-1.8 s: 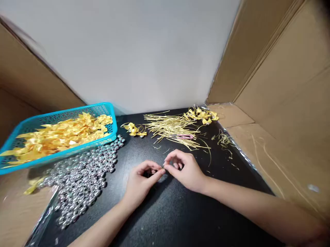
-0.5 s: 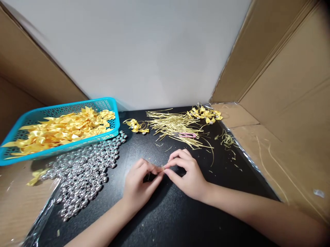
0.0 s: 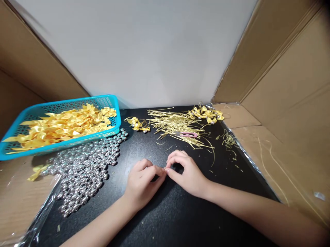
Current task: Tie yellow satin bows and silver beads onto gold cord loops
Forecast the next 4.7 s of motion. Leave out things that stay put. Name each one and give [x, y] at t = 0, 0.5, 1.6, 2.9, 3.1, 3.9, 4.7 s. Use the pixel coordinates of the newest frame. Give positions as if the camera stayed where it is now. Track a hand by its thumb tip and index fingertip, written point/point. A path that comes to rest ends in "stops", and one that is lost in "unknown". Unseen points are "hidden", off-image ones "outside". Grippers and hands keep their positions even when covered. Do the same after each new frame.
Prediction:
gold cord: [165, 169] [165, 169] [165, 170] [164, 177] [164, 171] [165, 165] [165, 164]
left hand: [163, 172]/[162, 179] [168, 172]/[159, 174] [167, 173]/[161, 173] [167, 182]/[156, 171] [166, 175]/[152, 169] [165, 171]/[163, 164] [166, 167]/[167, 167]
right hand: [168, 170]/[168, 173] [165, 168]/[169, 173] [168, 169]/[169, 167] [165, 176]/[166, 165] [167, 170]/[168, 161] [167, 167]/[171, 159] [166, 166]/[173, 160]

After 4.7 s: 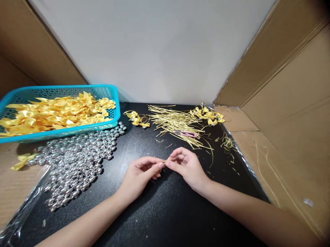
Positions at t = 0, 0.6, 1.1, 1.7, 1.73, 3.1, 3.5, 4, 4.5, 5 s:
gold cord: [164, 163] [164, 163] [165, 165] [164, 166] [165, 165] [165, 166] [165, 168] [161, 164] [160, 167] [163, 169]
left hand: [165, 166]/[165, 166] [165, 166]/[163, 169] [165, 169]/[166, 172] [164, 169]/[163, 169] [164, 169]/[163, 169] [165, 169]/[162, 171] [167, 171]/[160, 169] [159, 169]/[154, 170] [158, 170]/[156, 174] [166, 171]/[154, 170]
right hand: [166, 164]/[172, 159] [169, 166]/[168, 166] [166, 165]/[167, 165] [166, 167]/[167, 162] [166, 167]/[166, 162] [168, 166]/[168, 170] [167, 166]/[168, 171] [169, 171]/[170, 173] [166, 175]/[158, 164] [166, 172]/[160, 170]

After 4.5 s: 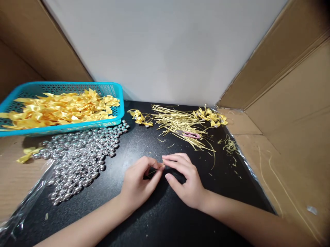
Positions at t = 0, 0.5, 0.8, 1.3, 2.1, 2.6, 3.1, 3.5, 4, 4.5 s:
gold cord: [162, 167] [165, 168] [166, 173] [162, 185] [164, 190] [163, 192] [164, 188] [164, 176] [166, 173] [168, 168]
left hand: [160, 169]/[158, 173] [168, 170]/[156, 169] [170, 178]/[155, 171] [167, 196]/[154, 177] [168, 199]/[155, 177] [168, 207]/[156, 181] [168, 196]/[154, 175] [167, 172]/[165, 170] [168, 169]/[166, 176] [169, 168]/[170, 166]
right hand: [168, 175]/[160, 163] [168, 172]/[163, 170] [167, 174]/[162, 174] [162, 189]/[162, 187] [164, 194]/[165, 192] [163, 201]/[166, 196] [163, 191]/[168, 188] [167, 176]/[170, 178] [168, 170]/[170, 172] [170, 165]/[172, 168]

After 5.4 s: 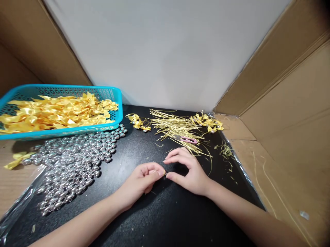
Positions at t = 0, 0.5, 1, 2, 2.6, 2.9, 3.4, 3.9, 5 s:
gold cord: [165, 174] [164, 171] [166, 171] [164, 168] [165, 172] [166, 169] stops
right hand: [166, 175]/[164, 166] [166, 173]/[163, 173] [170, 167]/[171, 171] [168, 170]/[168, 173] [166, 173]/[168, 177] [168, 168]/[171, 175] [165, 171]/[169, 174] [168, 165]/[172, 168] [169, 163]/[173, 166]

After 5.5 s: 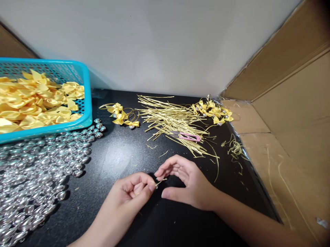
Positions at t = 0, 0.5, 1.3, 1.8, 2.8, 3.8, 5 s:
gold cord: [159, 183] [160, 186] [158, 183] [151, 186] [140, 173] hidden outside
left hand: [159, 184]/[151, 199] [161, 185]/[153, 200] [158, 183]/[148, 198] [143, 181]/[141, 195] [131, 178]/[127, 191] [167, 224]/outside unknown
right hand: [161, 200]/[163, 173] [166, 185]/[170, 178] [185, 143]/[181, 137] [176, 159]/[176, 149] [160, 193]/[154, 190] [143, 245]/[140, 213] outside/[220, 235]

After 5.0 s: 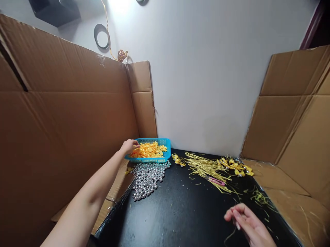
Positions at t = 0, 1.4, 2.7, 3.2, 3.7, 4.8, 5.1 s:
gold cord: [232, 232] [206, 208] [206, 206] [213, 213] [215, 219] [212, 213] [212, 214]
yellow satin bow: hidden [200, 186] [203, 192] [200, 190] [198, 190] stops
left hand: [144, 134]/[144, 132] [194, 182]/[198, 182] unknown
right hand: [231, 208]/[228, 212] [204, 182]/[203, 179] [202, 191]/[198, 191] [207, 185]/[204, 187] [203, 194]/[198, 197] [205, 186]/[203, 187] [208, 187]/[207, 183]

